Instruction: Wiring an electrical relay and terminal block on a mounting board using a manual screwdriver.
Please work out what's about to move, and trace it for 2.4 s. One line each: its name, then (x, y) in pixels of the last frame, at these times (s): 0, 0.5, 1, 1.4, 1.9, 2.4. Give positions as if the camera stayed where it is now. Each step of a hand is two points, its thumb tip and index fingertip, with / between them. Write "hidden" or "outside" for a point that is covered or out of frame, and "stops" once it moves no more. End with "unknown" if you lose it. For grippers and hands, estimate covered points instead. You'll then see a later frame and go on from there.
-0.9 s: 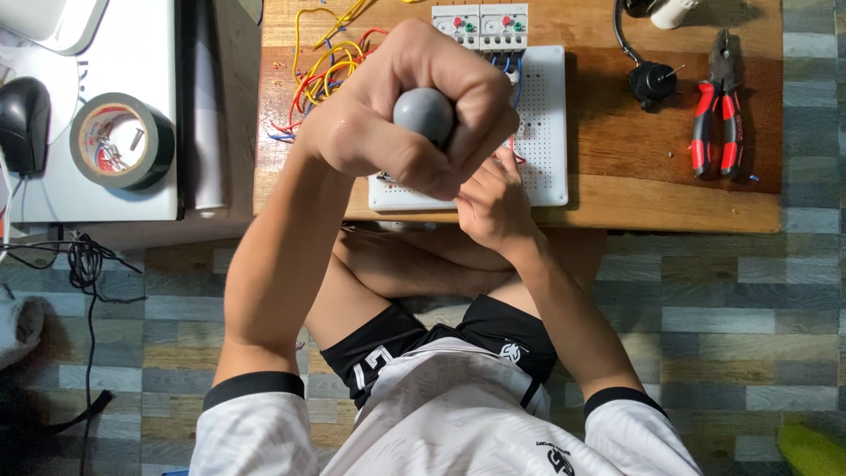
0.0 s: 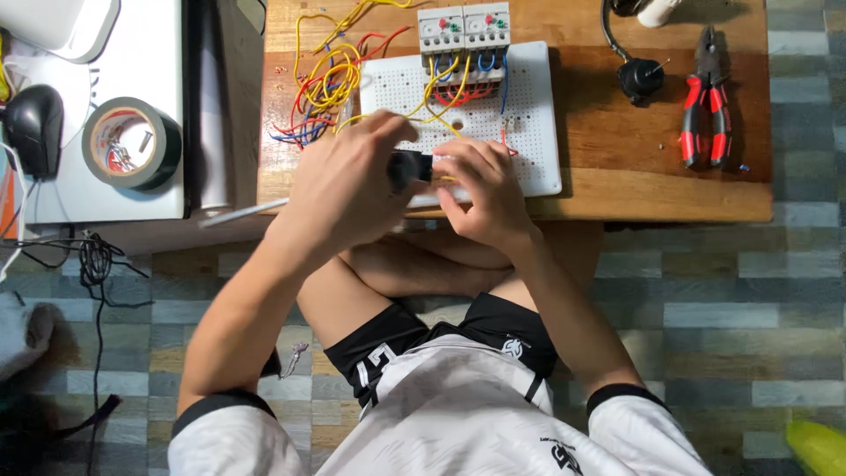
gray-handled screwdriver: (304, 198) (339, 206) (345, 222) (343, 224) (344, 225) (341, 214)
left hand: (408, 183)/(411, 141) (408, 189)/(396, 150) (412, 208)/(389, 146) (410, 204)/(390, 147) (412, 204)/(390, 148) (406, 194)/(380, 142)
right hand: (443, 182)/(440, 169) (433, 178)/(427, 159) (432, 179)/(448, 140) (439, 172)/(445, 176) stops

